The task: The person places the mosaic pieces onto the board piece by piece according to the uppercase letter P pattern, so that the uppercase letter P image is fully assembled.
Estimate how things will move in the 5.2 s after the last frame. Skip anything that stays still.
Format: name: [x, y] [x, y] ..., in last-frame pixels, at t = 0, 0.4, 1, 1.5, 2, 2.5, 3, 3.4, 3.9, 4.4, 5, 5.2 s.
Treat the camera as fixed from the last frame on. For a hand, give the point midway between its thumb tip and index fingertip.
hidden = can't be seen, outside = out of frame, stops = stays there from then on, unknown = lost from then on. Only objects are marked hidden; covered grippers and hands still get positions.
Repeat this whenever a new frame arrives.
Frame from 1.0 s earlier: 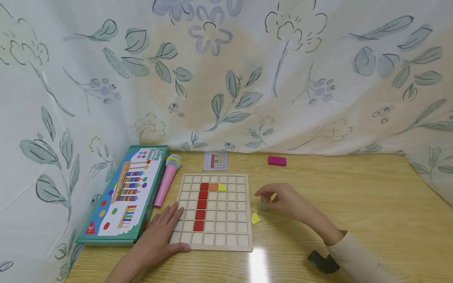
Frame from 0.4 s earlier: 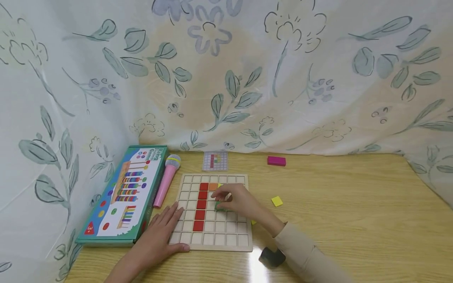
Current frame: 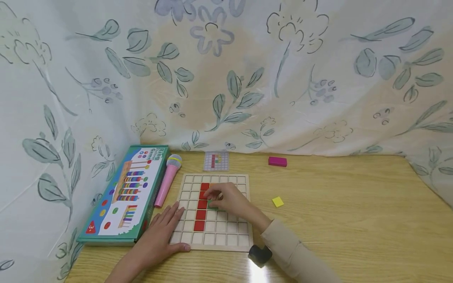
yellow quarter-circle mosaic tile: [256, 220] [256, 220] [256, 220] [256, 217] [256, 217] [257, 216] [260, 215] [245, 204] [228, 197] [221, 206] stops
right hand: [207, 202] [209, 203] [244, 203] [255, 218] [253, 219] [259, 218] [260, 215] [243, 203] [226, 193] [217, 199] [217, 200] [223, 196]

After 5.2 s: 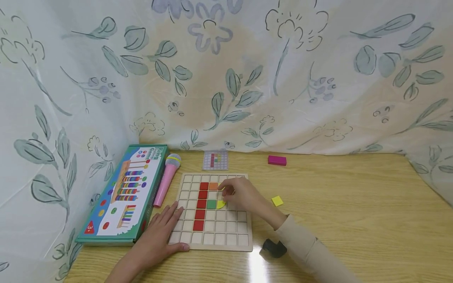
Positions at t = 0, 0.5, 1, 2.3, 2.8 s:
yellow square mosaic tile: [277, 201] [277, 201] [278, 201] [222, 192] [221, 194]
right hand: [222, 196] [267, 195] [277, 200] [221, 189] [220, 191]

